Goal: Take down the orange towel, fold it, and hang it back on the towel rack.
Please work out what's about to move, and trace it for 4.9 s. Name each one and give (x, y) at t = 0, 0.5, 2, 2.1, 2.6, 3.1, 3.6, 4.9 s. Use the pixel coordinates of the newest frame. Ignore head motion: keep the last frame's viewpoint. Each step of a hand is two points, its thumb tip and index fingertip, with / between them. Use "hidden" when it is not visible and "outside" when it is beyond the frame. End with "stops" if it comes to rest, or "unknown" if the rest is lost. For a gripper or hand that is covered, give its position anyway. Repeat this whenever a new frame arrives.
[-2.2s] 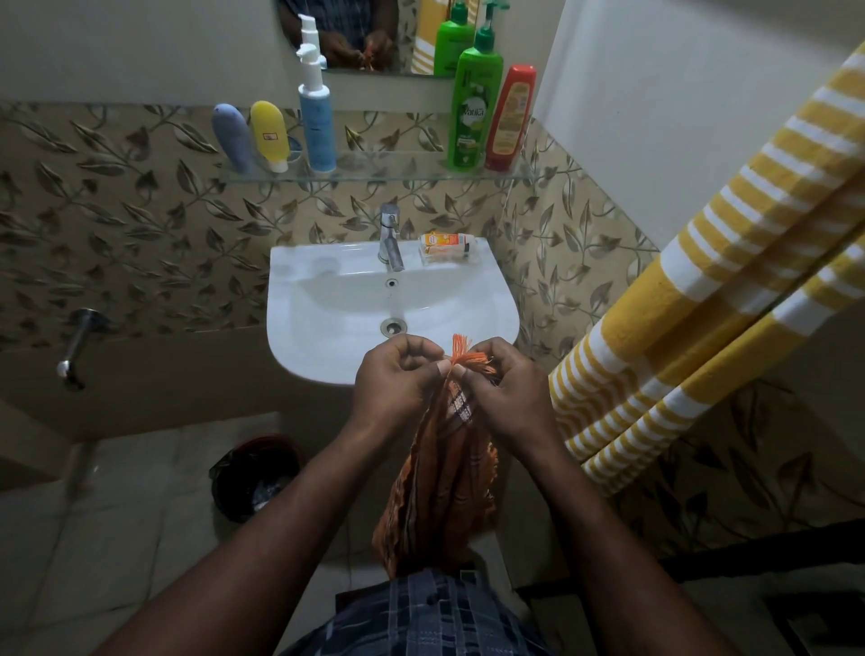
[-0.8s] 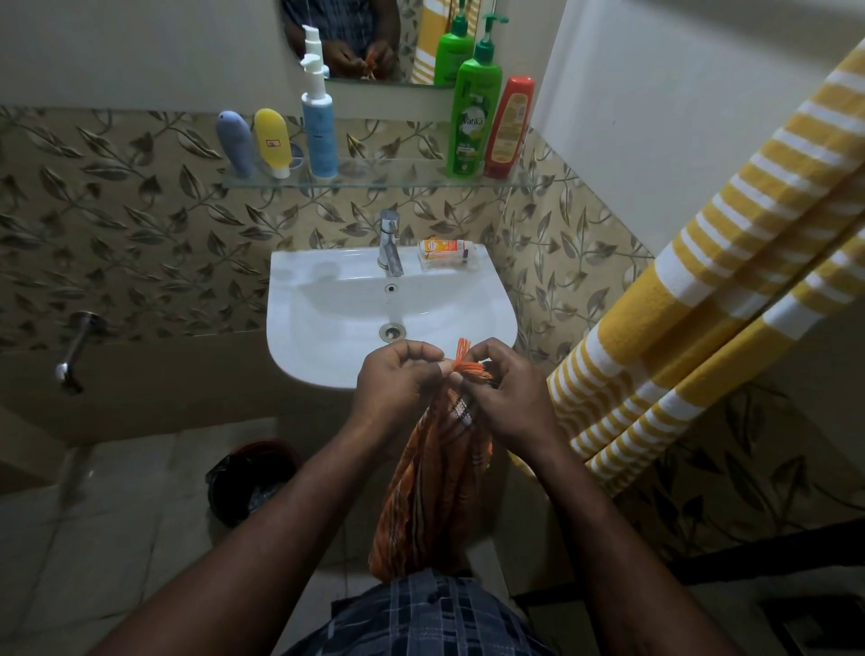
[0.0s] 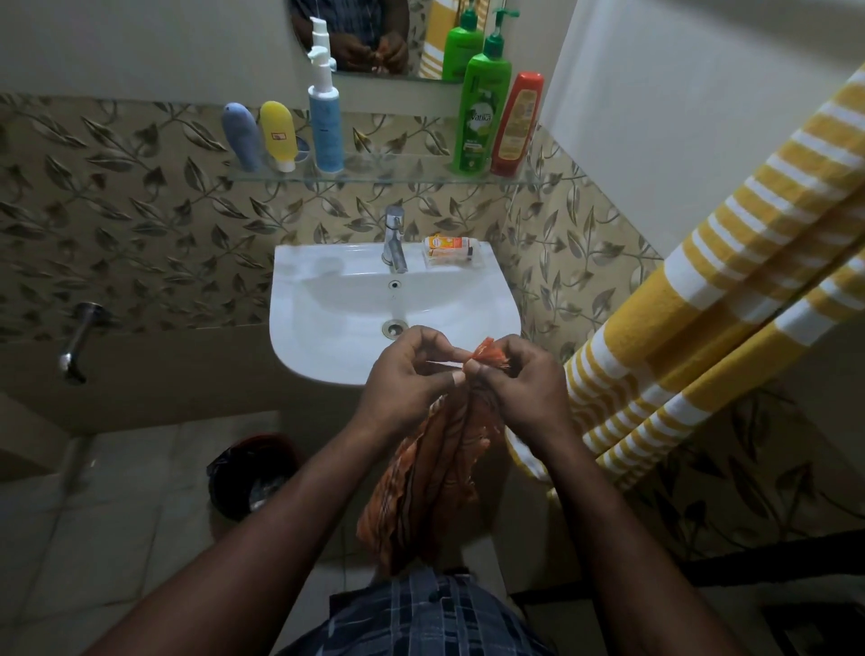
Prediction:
orange plaid towel: (432, 467) (454, 450) (462, 445) (460, 443) (470, 436) (473, 442) (475, 425) (447, 463)
left hand: (461, 375)/(450, 358) (462, 380)/(460, 382) (441, 403)/(453, 388) (445, 399)/(452, 386) (456, 390)/(458, 384) (486, 387)/(470, 378) (444, 365)/(446, 377) (442, 366)/(445, 371)
right hand: (470, 365)/(481, 365) (495, 337)/(499, 334) (519, 314)/(528, 318) (523, 311)/(531, 315) (524, 303)/(532, 306) (524, 305)/(533, 308) (538, 305)/(546, 307) (508, 359)/(481, 350)

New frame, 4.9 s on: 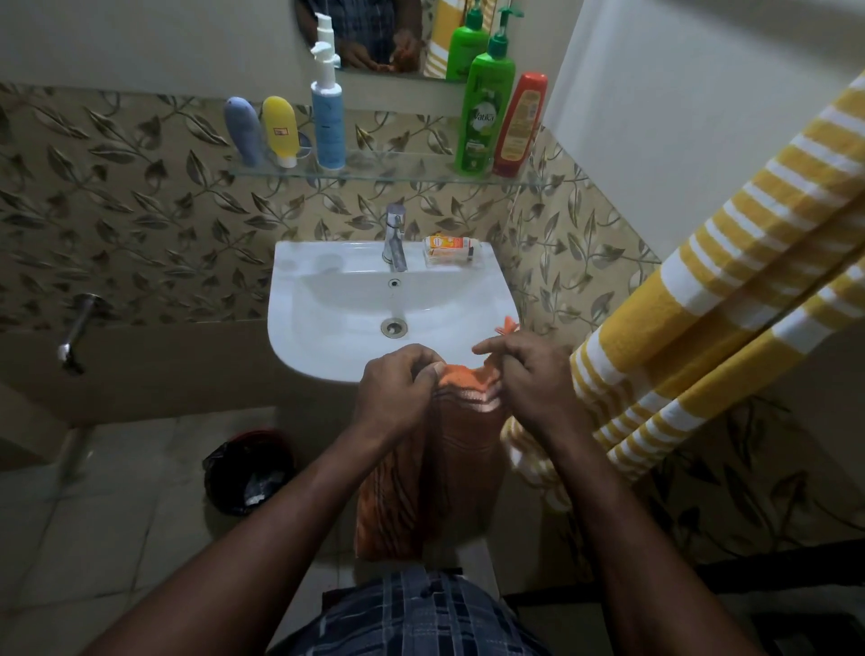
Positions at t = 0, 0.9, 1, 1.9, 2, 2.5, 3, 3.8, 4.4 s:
orange plaid towel: (439, 463) (458, 461) (458, 461) (455, 444) (453, 440) (466, 436) (484, 445) (461, 431) (446, 449)
left hand: (436, 365)/(440, 370) (447, 403)/(449, 385) (451, 393)/(450, 380) (415, 372)/(420, 368) (413, 376)/(414, 372) (444, 403)/(448, 381) (457, 418)/(482, 387) (442, 368)/(431, 380) (436, 367)/(438, 367)
right hand: (503, 360)/(476, 349) (471, 349)/(478, 365) (477, 345)/(482, 361) (521, 347)/(531, 353) (525, 344)/(534, 348) (509, 326)/(516, 331) (521, 323)/(528, 330) (530, 331)/(539, 336) (485, 355)/(494, 337)

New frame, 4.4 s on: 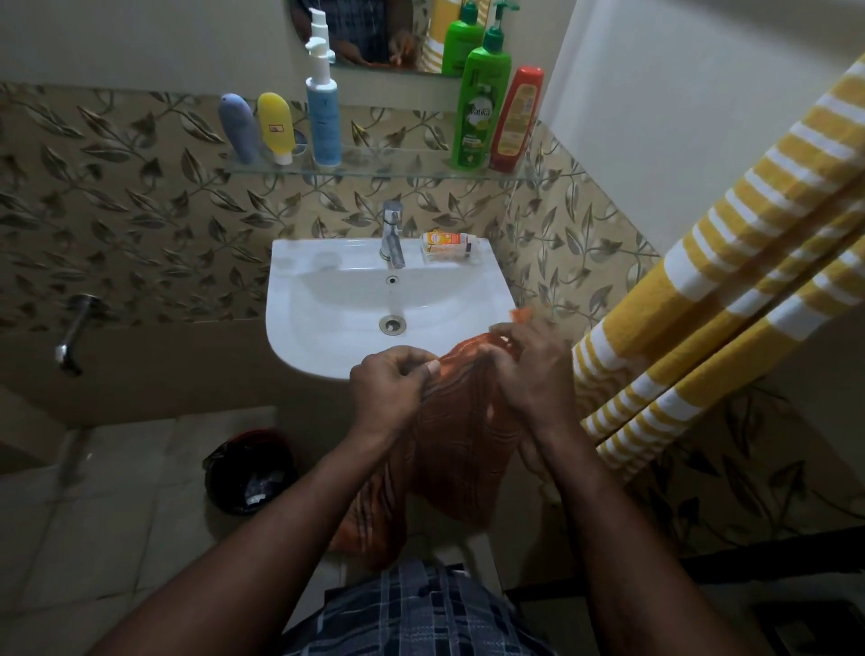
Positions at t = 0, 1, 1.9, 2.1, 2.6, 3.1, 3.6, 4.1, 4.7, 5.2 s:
orange plaid towel: (446, 444) (465, 461) (476, 461) (481, 455) (480, 443) (468, 438) (453, 446) (442, 468) (466, 445) (476, 450)
left hand: (436, 363)/(437, 362) (459, 376)/(451, 378) (474, 384)/(470, 376) (473, 380)/(472, 372) (450, 369)/(451, 378) (437, 359)/(434, 352) (444, 362)/(447, 364) (447, 388)/(443, 378) (416, 388)/(418, 383) (457, 383)/(459, 371)
right hand: (484, 350)/(493, 332) (491, 345)/(498, 365) (501, 338)/(507, 362) (503, 335)/(509, 360) (514, 334)/(523, 359) (527, 334)/(537, 357) (504, 347)/(509, 346) (466, 377)/(475, 387) (497, 346)/(503, 366) (496, 341)/(498, 364)

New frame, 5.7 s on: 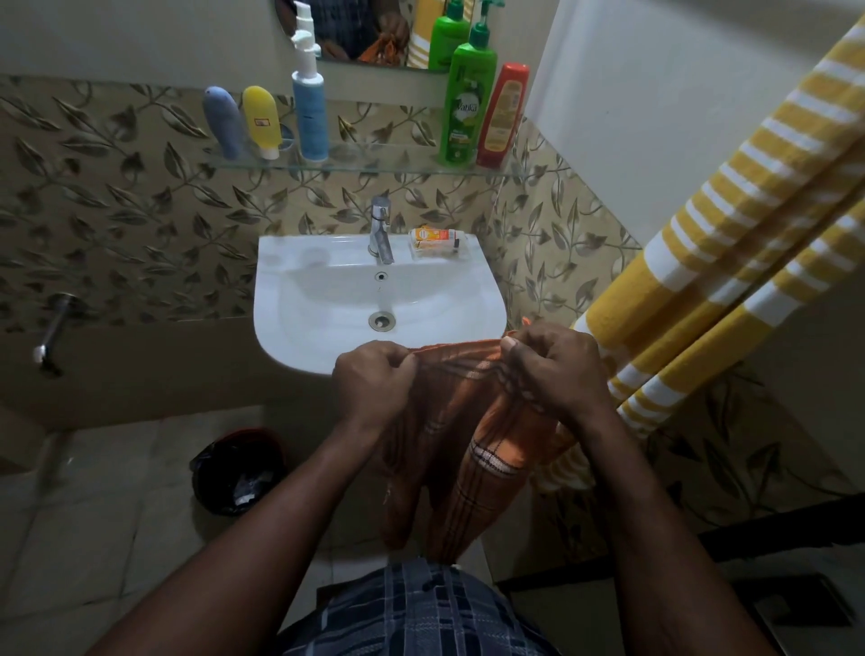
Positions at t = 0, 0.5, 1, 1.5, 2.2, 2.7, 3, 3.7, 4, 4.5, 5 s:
orange plaid towel: (466, 433) (455, 422) (450, 431) (425, 464) (443, 446) (445, 431) (415, 470) (459, 446) (468, 432) (431, 428) (419, 454)
left hand: (410, 353)/(412, 360) (411, 352)/(414, 343) (425, 346)/(424, 348) (446, 377)/(451, 375) (401, 367)/(411, 357) (407, 345)/(407, 354) (450, 377)/(443, 379) (409, 379)/(409, 369) (419, 366)/(399, 374) (367, 325)/(359, 341) (381, 330)/(370, 352)
right hand: (509, 338)/(515, 361) (520, 335)/(522, 353) (525, 338)/(528, 353) (458, 384)/(455, 378) (475, 347)/(476, 362) (509, 350)/(510, 360) (452, 400)/(448, 385) (489, 366)/(499, 378) (494, 370)/(501, 380) (523, 347)/(521, 358) (515, 378)/(498, 372)

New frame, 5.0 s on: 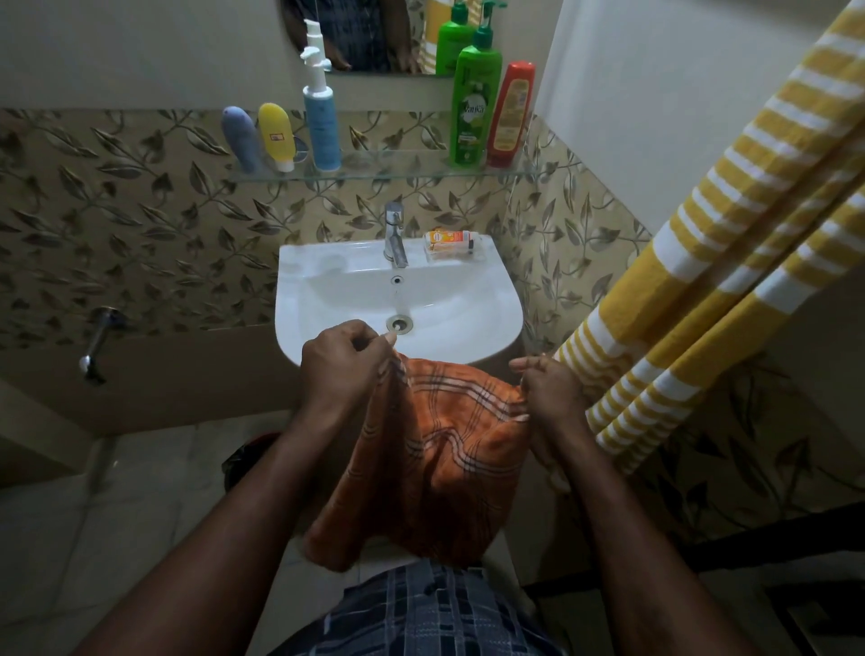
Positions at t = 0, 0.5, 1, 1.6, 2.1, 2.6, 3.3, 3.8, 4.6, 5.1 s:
orange plaid towel: (430, 453) (445, 445) (443, 455) (456, 467) (436, 468) (434, 459) (444, 456) (430, 459) (476, 406) (453, 408)
left hand: (389, 331)/(380, 353) (386, 369)/(373, 380) (410, 383)/(419, 381) (419, 406)/(438, 405) (444, 401)/(448, 399) (454, 374)/(450, 370) (458, 366)/(447, 366) (452, 364)/(444, 365) (415, 458)/(410, 452) (359, 388)/(356, 383)
right hand: (527, 377)/(509, 371) (512, 382)/(510, 364) (503, 401)/(504, 374) (493, 400)/(495, 377) (479, 383)/(492, 371) (471, 371)/(483, 363) (465, 371)/(482, 363) (455, 378)/(477, 366) (536, 306)/(559, 307) (563, 327)/(569, 324)

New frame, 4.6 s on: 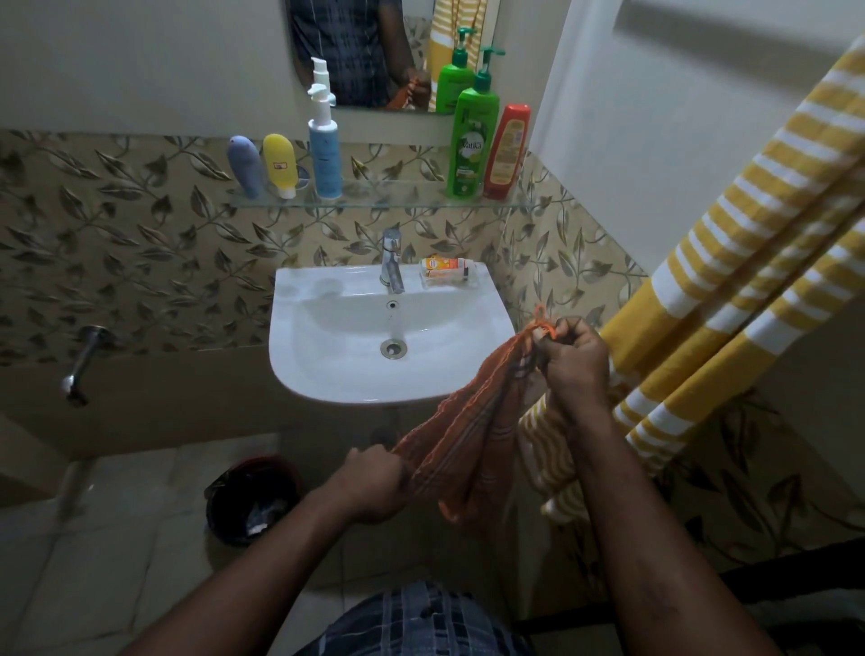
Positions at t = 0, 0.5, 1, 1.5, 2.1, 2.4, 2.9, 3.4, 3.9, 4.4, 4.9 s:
orange plaid towel: (473, 436) (450, 437) (424, 440) (425, 416) (428, 421) (435, 426) (445, 423) (462, 414) (442, 420) (449, 399) (459, 404)
left hand: (410, 488)/(405, 482) (355, 416)/(352, 411) (334, 377)/(324, 385) (327, 351)/(315, 363) (338, 347)/(323, 346) (336, 353)/(333, 348) (344, 386)/(355, 380) (346, 405)/(348, 411) (351, 362)/(346, 368) (349, 372)/(341, 362) (380, 374)/(405, 372)
right hand: (533, 337)/(556, 339) (559, 358)/(565, 355) (545, 363)/(555, 354) (543, 362)/(544, 353) (545, 365)/(544, 352) (557, 344)/(560, 333) (563, 344)/(562, 329) (562, 339)/(562, 325) (563, 336)/(575, 324) (548, 318)/(571, 312) (516, 305)/(537, 304)

